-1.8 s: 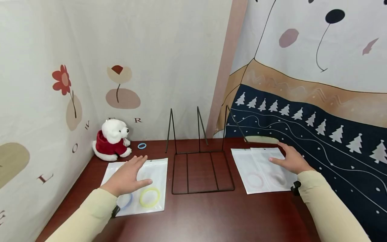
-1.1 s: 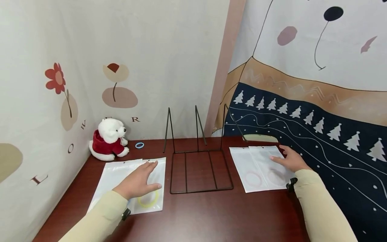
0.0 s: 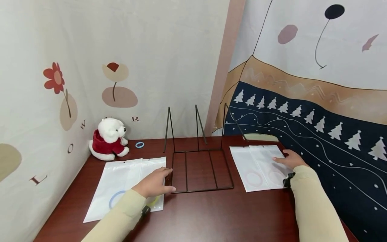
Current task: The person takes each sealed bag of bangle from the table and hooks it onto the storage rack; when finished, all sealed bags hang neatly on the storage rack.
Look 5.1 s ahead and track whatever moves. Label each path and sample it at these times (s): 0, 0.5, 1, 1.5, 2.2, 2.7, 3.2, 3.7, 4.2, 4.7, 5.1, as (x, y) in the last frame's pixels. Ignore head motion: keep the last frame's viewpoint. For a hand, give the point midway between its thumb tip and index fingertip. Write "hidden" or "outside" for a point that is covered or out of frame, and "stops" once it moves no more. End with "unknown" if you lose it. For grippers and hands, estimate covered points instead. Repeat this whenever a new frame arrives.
white sealed bag with pale bangle: (272, 166) (272, 166) (272, 166) (271, 166) (271, 165) (274, 164) (276, 164) (275, 162) (272, 164) (269, 162) (268, 159)
right hand: (275, 156) (278, 159) (280, 161) (280, 161) (282, 158) (284, 151) (283, 148) (282, 143) (278, 142) (274, 142) (271, 138)

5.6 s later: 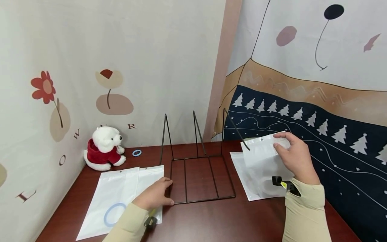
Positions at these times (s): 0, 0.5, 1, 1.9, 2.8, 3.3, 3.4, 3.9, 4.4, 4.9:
white sealed bag with pale bangle: (268, 165) (265, 168) (262, 170) (258, 170) (253, 169) (251, 177) (250, 176) (245, 169) (243, 167) (240, 163)
right hand: (271, 141) (268, 143) (264, 145) (257, 146) (258, 149) (256, 153) (256, 153) (252, 148) (250, 146) (247, 143)

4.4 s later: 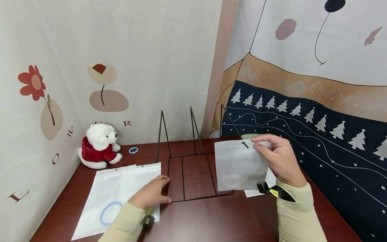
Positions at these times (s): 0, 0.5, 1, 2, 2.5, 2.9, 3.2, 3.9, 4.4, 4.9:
white sealed bag with pale bangle: (242, 165) (238, 161) (234, 157) (229, 156) (226, 157) (226, 157) (226, 156) (227, 157) (225, 154) (226, 153)
right hand: (249, 143) (246, 140) (245, 138) (239, 154) (233, 159) (231, 160) (230, 161) (229, 162) stops

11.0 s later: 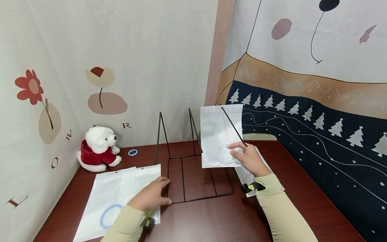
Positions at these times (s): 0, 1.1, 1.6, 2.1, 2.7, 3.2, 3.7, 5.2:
white sealed bag with pink bangle: (249, 175) (249, 175) (249, 175) (249, 175) (249, 171) (248, 170) stops
right hand: (224, 151) (226, 151) (231, 153) (242, 158) (249, 162) (253, 163) (254, 164) (260, 155)

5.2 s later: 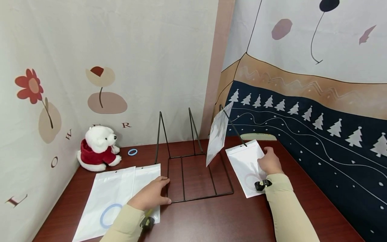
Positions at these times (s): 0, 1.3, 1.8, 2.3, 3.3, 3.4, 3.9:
right hand: (260, 155) (254, 149) (253, 146) (256, 145) (249, 143) (248, 144) (242, 148)

